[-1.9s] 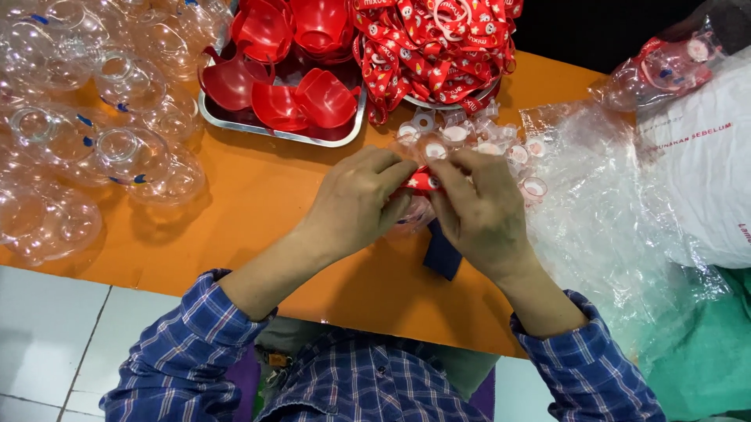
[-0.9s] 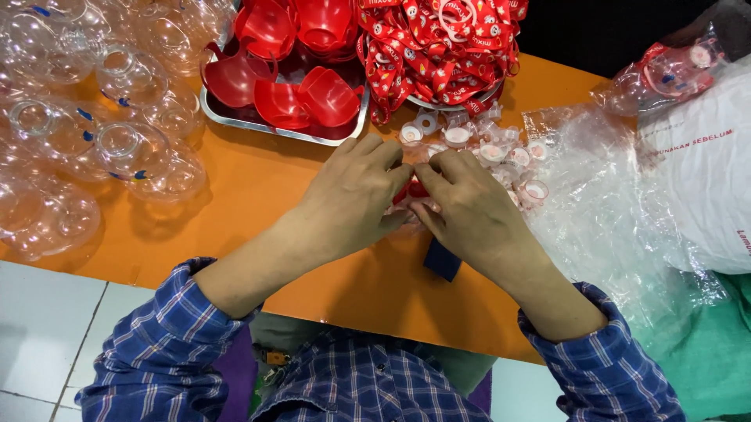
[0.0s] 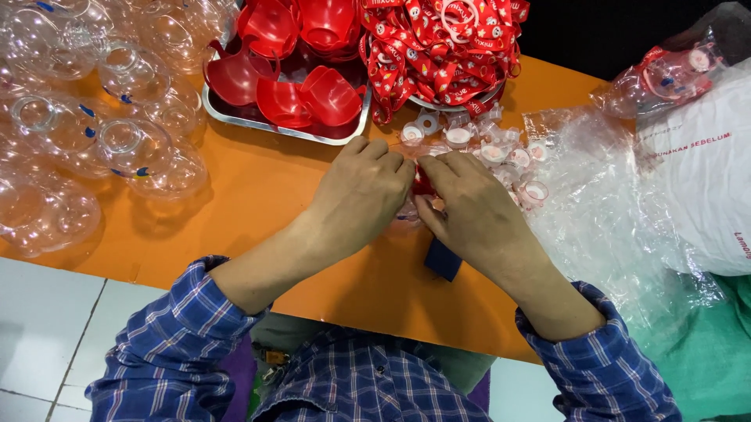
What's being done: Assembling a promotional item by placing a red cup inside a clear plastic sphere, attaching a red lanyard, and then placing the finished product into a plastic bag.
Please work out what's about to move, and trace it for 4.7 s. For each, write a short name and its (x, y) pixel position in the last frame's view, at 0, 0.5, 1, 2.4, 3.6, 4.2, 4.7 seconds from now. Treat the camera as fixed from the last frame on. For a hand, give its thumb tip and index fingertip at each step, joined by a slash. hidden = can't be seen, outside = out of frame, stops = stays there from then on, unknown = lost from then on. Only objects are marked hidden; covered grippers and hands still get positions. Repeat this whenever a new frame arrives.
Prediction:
clear bottle with red lanyard in plastic bag: (418, 192) (418, 188) (418, 188) (419, 186) (411, 181) (410, 173) (407, 169)
left hand: (397, 183)/(400, 173) (408, 178)/(401, 170) (413, 171)/(406, 170) (414, 163)/(408, 165) (405, 154)/(414, 143) (400, 144)/(408, 137) (398, 160)/(419, 125)
right hand: (416, 198)/(419, 163) (410, 188)/(420, 158) (420, 186)/(423, 155) (419, 174)/(424, 161) (417, 154)/(417, 135) (420, 146)/(422, 134) (418, 128)/(427, 127)

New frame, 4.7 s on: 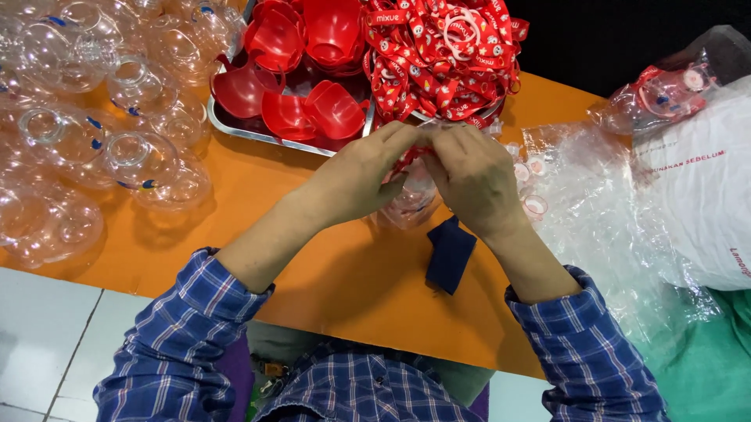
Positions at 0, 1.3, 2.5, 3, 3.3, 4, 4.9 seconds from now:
left hand: (404, 176)/(425, 143) (392, 155)/(406, 145) (389, 163)/(398, 149) (395, 157)/(396, 152) (383, 152)/(390, 149) (380, 162)/(405, 153) (386, 167)/(404, 150)
right hand: (423, 145)/(432, 145) (411, 159)/(412, 142) (425, 165)/(417, 152) (428, 163)/(419, 151) (431, 161)/(430, 162) (406, 192)/(407, 154) (405, 194)/(408, 161)

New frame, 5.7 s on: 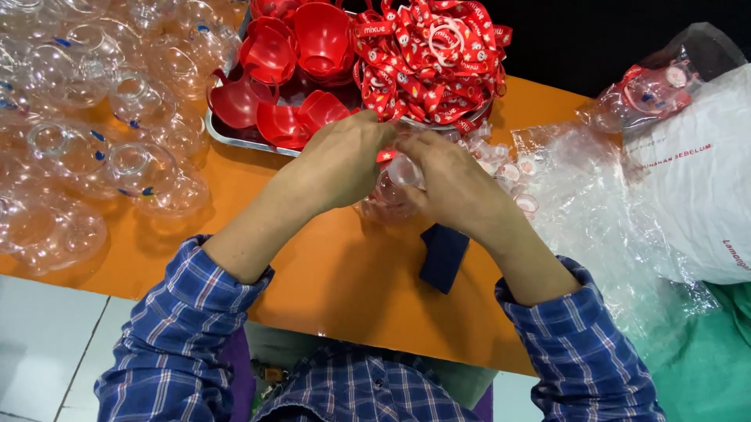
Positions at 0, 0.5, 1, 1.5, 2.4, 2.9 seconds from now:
clear bottle with red lanyard in plastic bag: (393, 182) (397, 179) (403, 177) (406, 181) (429, 177) (615, 77)
left hand: (366, 170)/(386, 152) (363, 162)/(390, 156) (371, 159)/(383, 159) (378, 173)/(379, 169) (406, 154)/(399, 153) (593, 23)/(589, 28)
right hand: (396, 185)/(391, 139) (390, 186)/(399, 137) (450, 183)/(456, 169) (433, 199)/(453, 197) (480, 179)/(472, 178) (693, 51)/(688, 64)

